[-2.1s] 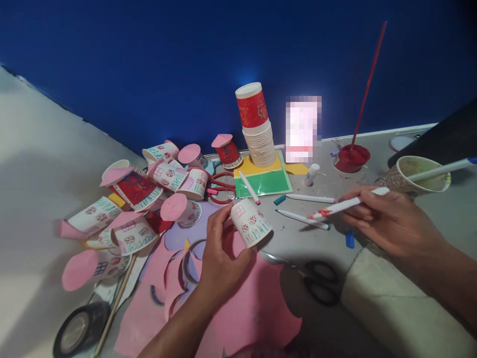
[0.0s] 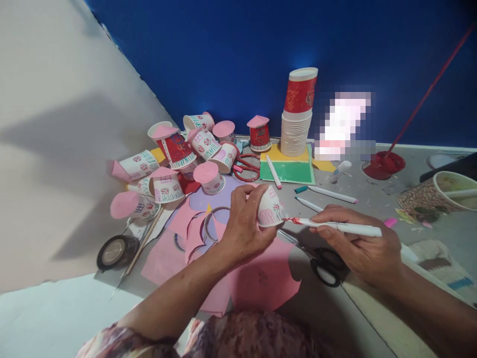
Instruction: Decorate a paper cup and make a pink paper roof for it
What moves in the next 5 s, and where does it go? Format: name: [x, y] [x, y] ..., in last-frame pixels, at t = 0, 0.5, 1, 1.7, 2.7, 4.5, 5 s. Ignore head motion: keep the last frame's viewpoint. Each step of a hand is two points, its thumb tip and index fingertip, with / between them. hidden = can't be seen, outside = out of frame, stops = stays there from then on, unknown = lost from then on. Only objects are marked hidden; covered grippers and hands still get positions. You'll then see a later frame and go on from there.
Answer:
white paper cup with drawings: [271, 208] [271, 206] [267, 198] [270, 197] [265, 194] hidden [271, 201]
white marker with red tip: [335, 227] [338, 224] [312, 220] [319, 231] stops
white marker with blue end: [462, 194] [462, 194] [462, 194] [462, 194] [462, 194] outside outside
left hand: [275, 221]/[271, 188] [271, 220]/[272, 188] [268, 208]/[262, 180] [276, 206]/[263, 179] [278, 207]/[250, 177] unknown
right hand: [318, 224]/[311, 225] [321, 221]/[315, 221] [311, 223]/[296, 217] [336, 220]/[335, 223] outside outside outside

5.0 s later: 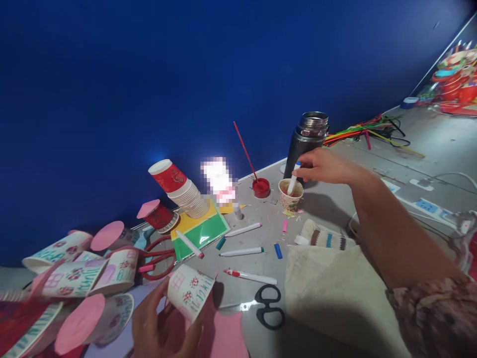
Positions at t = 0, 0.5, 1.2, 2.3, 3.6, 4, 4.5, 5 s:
white paper cup with drawings: [190, 292] [189, 291] [193, 301] [201, 308] [200, 305] [200, 303] [200, 300] [202, 297]
white marker with blue end: [294, 179] [291, 171] [232, 265] [232, 307] [236, 290] [235, 288] [239, 276] [240, 271]
left hand: [196, 301]/[167, 278] [195, 299]/[170, 278] [209, 319]/[180, 286] [218, 321]/[189, 285] [217, 317]/[187, 290] stops
right hand: [294, 171]/[305, 177] [294, 165]/[302, 171] [235, 257]/[237, 243] [226, 311]/[233, 310] [233, 290]/[236, 294] [231, 287]/[236, 291] [233, 277]/[239, 279] [234, 270]/[241, 273]

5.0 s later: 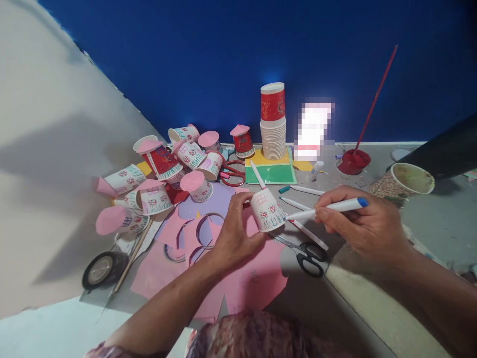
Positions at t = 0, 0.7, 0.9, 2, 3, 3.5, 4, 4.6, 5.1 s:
white paper cup with drawings: [267, 211] [268, 209] [268, 208] [267, 206] [269, 207] [280, 220] [270, 214] stops
white marker with blue end: [326, 210] [330, 206] [325, 208] [330, 202] [316, 182] [295, 197] [334, 211] [312, 229] [318, 223]
left hand: [270, 228]/[257, 198] [262, 229]/[256, 194] [264, 227]/[257, 194] [267, 224]/[253, 193] [281, 235]/[256, 194] [284, 250]/[270, 197] [269, 235]/[266, 195] [269, 235]/[266, 198] [272, 235]/[267, 200]
right hand: [315, 207]/[316, 214] [318, 205]/[320, 209] [314, 206]/[317, 211] [319, 199]/[322, 205] [300, 220]/[299, 184] [291, 241]/[280, 201] [328, 216]/[318, 211] [308, 231]/[301, 233] [311, 222]/[305, 226]

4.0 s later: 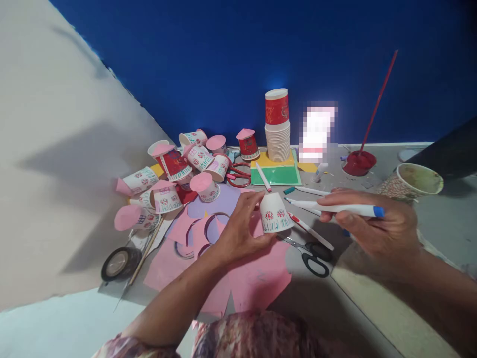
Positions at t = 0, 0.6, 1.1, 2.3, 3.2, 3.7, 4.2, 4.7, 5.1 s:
white marker with blue end: [335, 208] [315, 226] [321, 220] [327, 215] [328, 212] [330, 210] [340, 205] [342, 203] [343, 200]
left hand: [274, 233]/[271, 194] [274, 233]/[271, 197] [277, 233]/[272, 199] [277, 233]/[268, 199] [281, 234]/[265, 198] [283, 234]/[266, 198] [272, 230]/[264, 196] [271, 230]/[262, 195] [269, 229]/[259, 194]
right hand: [330, 213]/[320, 208] [311, 227]/[305, 229] [314, 219]/[308, 223] [320, 211]/[314, 217] [323, 209]/[318, 216] [323, 208]/[319, 214] [332, 202]/[328, 208] [337, 197]/[330, 204] [336, 195]/[331, 201]

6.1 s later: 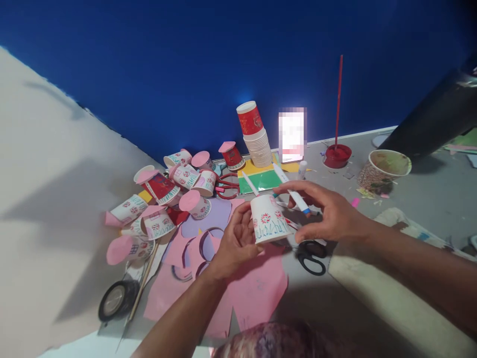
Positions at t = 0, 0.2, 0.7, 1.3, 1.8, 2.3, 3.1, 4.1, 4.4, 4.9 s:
white marker with blue end: [292, 191] [289, 196] [313, 198] [312, 221] [311, 220] [314, 215] [314, 214] [317, 211] [322, 200] [297, 190]
right hand: [288, 239]/[278, 192] [287, 240]/[274, 197] [303, 205]/[294, 199] [303, 221]/[298, 226] [303, 220]/[299, 227] [305, 214]/[304, 223] [307, 212]/[305, 220] [310, 209]/[305, 219] [316, 199]/[308, 204] [288, 224]/[282, 192]

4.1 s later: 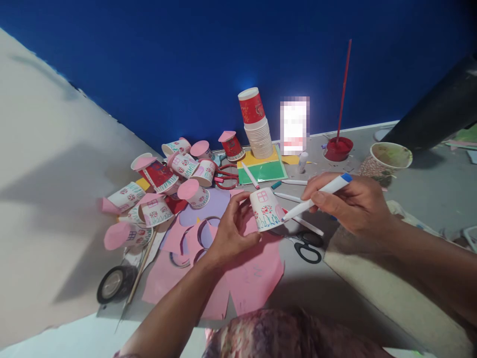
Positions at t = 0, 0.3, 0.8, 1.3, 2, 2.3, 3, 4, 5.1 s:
white paper cup with drawings: [266, 209] [267, 209] [263, 206] [273, 216] [270, 224] [273, 210] [268, 220] [260, 210] [260, 211]
white marker with blue end: [317, 198] [323, 186] [297, 178] [284, 190] [279, 197] [286, 184] [279, 194] [306, 209] [306, 206]
left hand: [266, 235]/[253, 198] [266, 234]/[253, 196] [262, 233]/[251, 193] [276, 250]/[254, 192] [278, 250]/[266, 199] [276, 243]/[258, 193] [276, 246]/[256, 196] [265, 228]/[253, 196] [266, 229]/[254, 196]
right hand: [310, 195]/[304, 206] [317, 185]/[308, 190] [287, 212]/[282, 180] [283, 240]/[270, 191] [287, 245]/[268, 199] [293, 226]/[280, 181] [285, 243]/[267, 196] [301, 214]/[290, 215] [300, 208]/[289, 213]

